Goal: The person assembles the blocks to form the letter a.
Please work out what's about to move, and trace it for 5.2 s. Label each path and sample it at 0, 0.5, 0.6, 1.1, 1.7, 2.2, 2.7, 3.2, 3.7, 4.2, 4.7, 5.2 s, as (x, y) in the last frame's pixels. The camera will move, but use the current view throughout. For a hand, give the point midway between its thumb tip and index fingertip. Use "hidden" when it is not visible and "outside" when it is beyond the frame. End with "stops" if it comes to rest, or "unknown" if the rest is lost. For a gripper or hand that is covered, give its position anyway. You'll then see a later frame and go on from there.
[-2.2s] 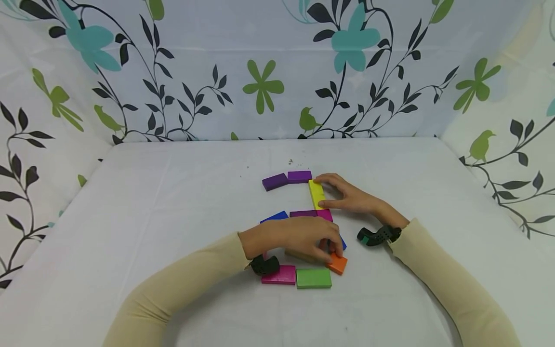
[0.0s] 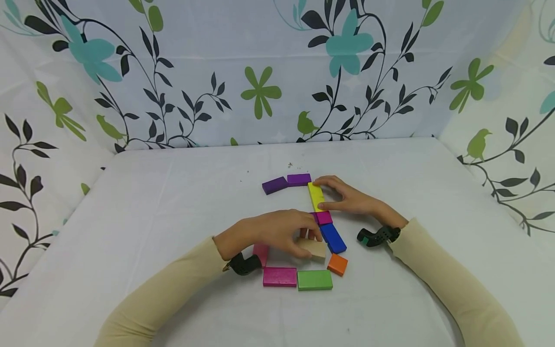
plain wooden block: (311, 250) (327, 251) (329, 253) (341, 258) (350, 265) (356, 268) (360, 274) stops
left hand: (309, 249) (324, 253) (327, 255) (338, 260) (347, 266) (353, 270) (356, 276) (360, 280) (362, 279) (361, 278) (351, 262) (337, 245)

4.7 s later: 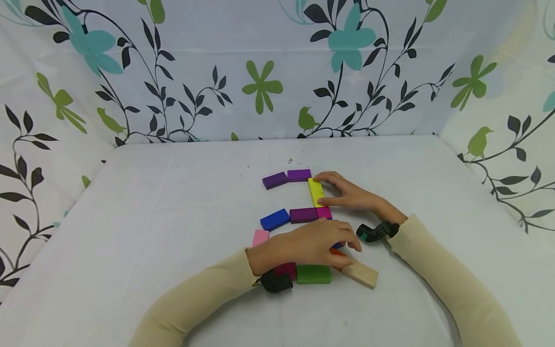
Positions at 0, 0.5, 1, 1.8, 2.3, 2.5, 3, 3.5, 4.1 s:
long magenta block: (284, 271) (284, 271) (284, 271) (278, 262) (275, 263) (275, 263) (275, 263) (278, 259) (277, 265)
blue block: (337, 245) (333, 237) stops
left hand: (350, 257) (337, 241) (332, 239) (332, 241) (320, 240) (312, 240) (299, 247) (287, 258) (286, 266)

